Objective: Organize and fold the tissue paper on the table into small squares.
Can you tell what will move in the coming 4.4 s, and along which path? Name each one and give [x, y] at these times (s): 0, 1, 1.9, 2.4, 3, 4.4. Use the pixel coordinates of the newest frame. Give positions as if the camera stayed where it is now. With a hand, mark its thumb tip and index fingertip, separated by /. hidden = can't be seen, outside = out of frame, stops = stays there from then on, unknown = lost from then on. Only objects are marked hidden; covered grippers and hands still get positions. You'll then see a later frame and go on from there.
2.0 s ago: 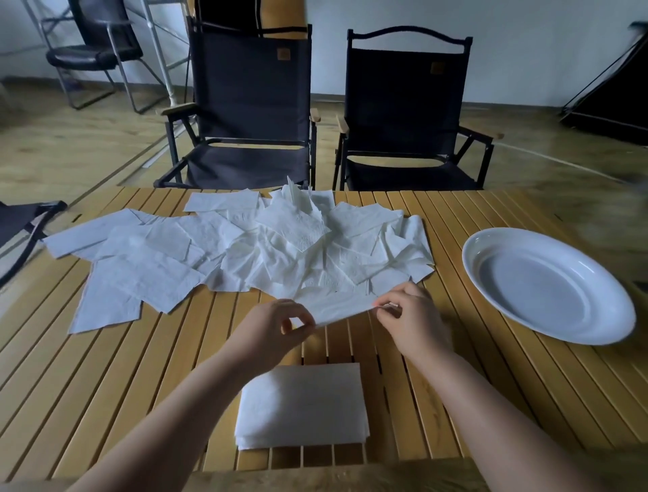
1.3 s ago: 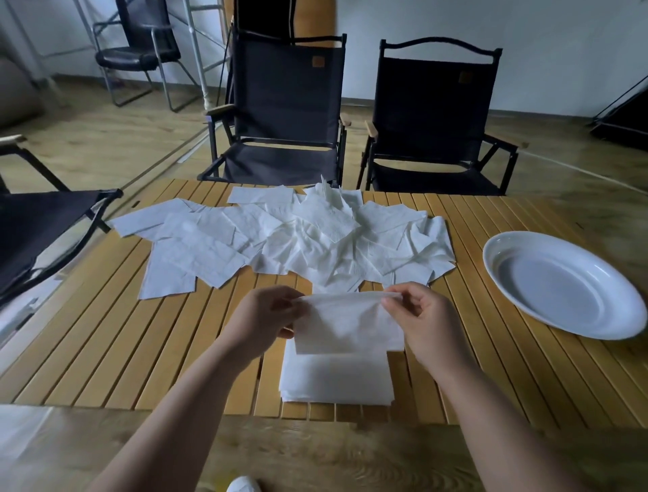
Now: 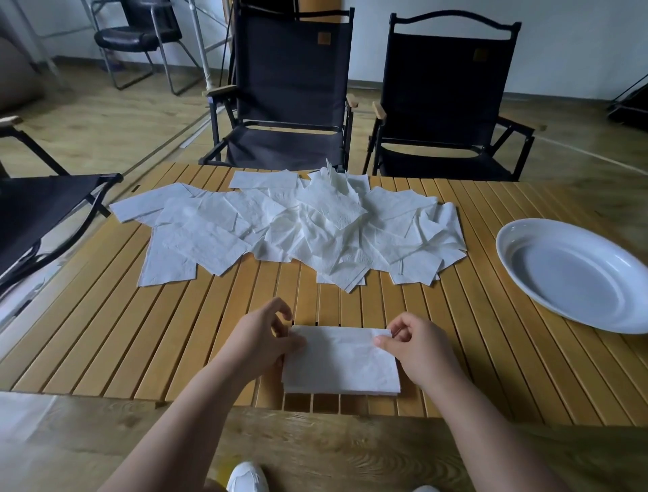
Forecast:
white tissue sheet: hidden [415, 267] [428, 275] [415, 278] [356, 291] [343, 356]
white tissue sheet: hidden hidden hidden [436, 306] [400, 317] [397, 292]
left hand: [304, 337]/[294, 318] [379, 275]/[377, 261] [410, 275]/[416, 260] [387, 265]/[389, 266] [331, 277]/[325, 280] [311, 327]/[290, 329]
right hand: [375, 335]/[388, 334] [436, 286]/[440, 271] [448, 276]/[446, 278] [452, 268]/[449, 269] [397, 277]/[392, 272] [388, 326]/[403, 324]

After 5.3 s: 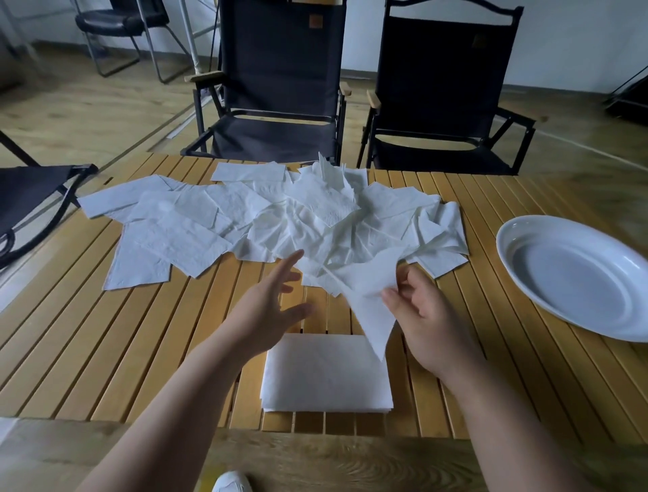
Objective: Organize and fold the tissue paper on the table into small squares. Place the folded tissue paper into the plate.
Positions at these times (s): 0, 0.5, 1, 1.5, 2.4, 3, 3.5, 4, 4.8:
stack of folded white tissues: [327, 374] [327, 374] [327, 374] [327, 374] [327, 374] [332, 365] [423, 326] [573, 296] [559, 280]
white tissue sheet: [371, 292] [354, 300] [345, 299] [340, 321] [328, 371] hidden hidden hidden hidden
left hand: [315, 303]/[303, 247] [310, 288]/[316, 281] [302, 289]/[307, 281] [294, 292]/[298, 290] [289, 344]/[282, 328] [295, 340]/[290, 327] [375, 300]/[379, 284] [542, 257]/[540, 247] [544, 256]/[552, 237]
right hand: [381, 288]/[377, 279] [389, 284]/[386, 278] [386, 296]/[385, 282] [389, 287]/[388, 285] [363, 339]/[371, 329] [366, 342]/[377, 338] [469, 302]/[475, 294] [638, 285]/[641, 277] [606, 277]/[611, 260]

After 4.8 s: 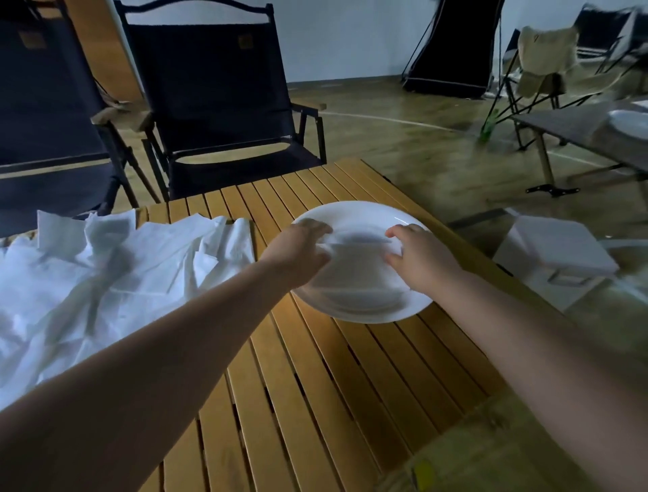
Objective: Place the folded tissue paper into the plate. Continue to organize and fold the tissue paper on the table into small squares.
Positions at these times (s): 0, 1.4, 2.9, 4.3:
stack of folded white tissues: [356, 267] [380, 291] stops
left hand: [325, 252]/[329, 228] [135, 332]/[142, 295] outside outside
right hand: [383, 252]/[385, 232] [174, 324]/[182, 285] outside [60, 365]/[56, 401]

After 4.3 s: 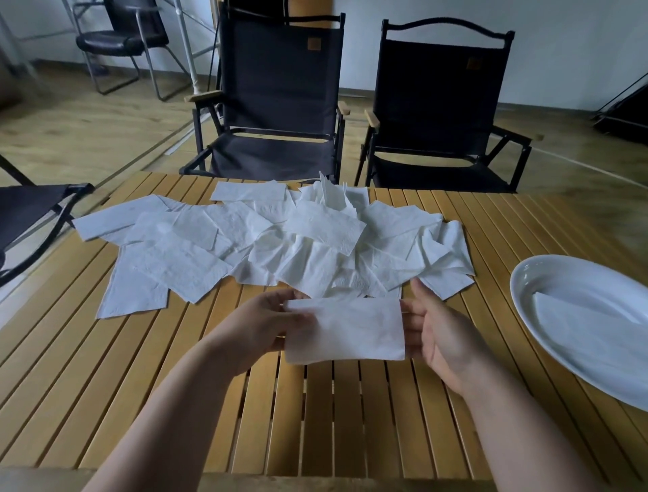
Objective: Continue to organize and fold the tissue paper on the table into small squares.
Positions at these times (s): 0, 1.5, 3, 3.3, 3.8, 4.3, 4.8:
white tissue sheet: [344, 330] [329, 382] stops
white tissue sheet: hidden [314, 270] [316, 287] [321, 289] [299, 266] [319, 290] [327, 292]
left hand: [311, 320]/[318, 311] [287, 287]/[283, 262] [314, 296]/[312, 261] [295, 277]/[305, 268] [275, 256]/[282, 263] [281, 254]/[289, 263] [294, 272]/[284, 241]
right hand: [405, 284]/[379, 305] [346, 302]/[348, 281] [335, 292]/[333, 292] [341, 295]/[342, 277] [344, 282]/[351, 269] [380, 259]/[384, 248] [357, 284]/[367, 248]

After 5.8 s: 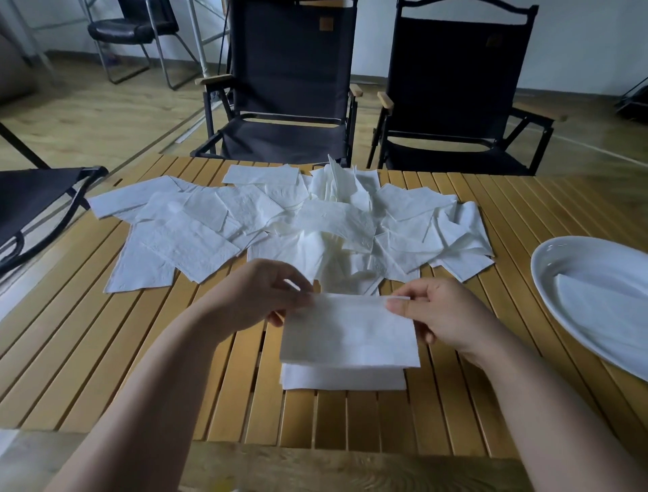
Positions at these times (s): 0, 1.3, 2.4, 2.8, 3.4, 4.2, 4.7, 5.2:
white tissue sheet: [349, 331] [343, 358] stops
white tissue sheet: hidden [325, 261] [338, 263] [345, 265] [338, 269] [357, 280] [360, 271] [355, 260]
left hand: [309, 295]/[312, 295] [312, 281]/[298, 257] [342, 273]/[345, 258] [324, 262]/[339, 248] [317, 251]/[316, 266] [312, 249]/[329, 270] [320, 252]/[326, 231] [316, 245]/[318, 233]
right hand: [383, 300]/[386, 305] [338, 290]/[346, 273] [350, 266]/[350, 255] [362, 257]/[369, 258] [384, 248]/[374, 245] [396, 244]/[387, 249] [401, 240]/[394, 237] [393, 250]/[410, 214]

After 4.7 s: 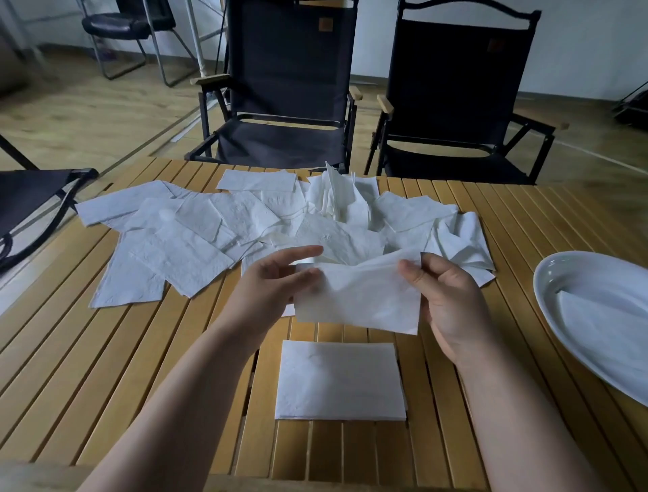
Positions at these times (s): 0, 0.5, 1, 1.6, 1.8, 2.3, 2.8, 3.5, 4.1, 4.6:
white tissue sheet: [358, 292] [353, 281] [353, 284] [344, 292] [347, 305] [349, 316] [341, 375] [339, 381] [333, 383] [333, 383]
left hand: [317, 271]/[322, 248] [312, 263]/[314, 250] [311, 269]/[315, 259] [311, 269]/[306, 272] [304, 274]/[305, 270] [304, 284]/[310, 284] [300, 339]/[297, 336] [302, 344]/[295, 341] [291, 306]/[273, 297] [282, 318]/[275, 314]
right hand: [401, 260]/[394, 256] [393, 270]/[411, 231] [393, 271]/[397, 264] [393, 266]/[399, 265] [395, 270]/[397, 266] [390, 279]/[389, 284] [374, 333]/[386, 341] [374, 347]/[388, 354] [352, 308]/[360, 297] [319, 295]/[315, 288]

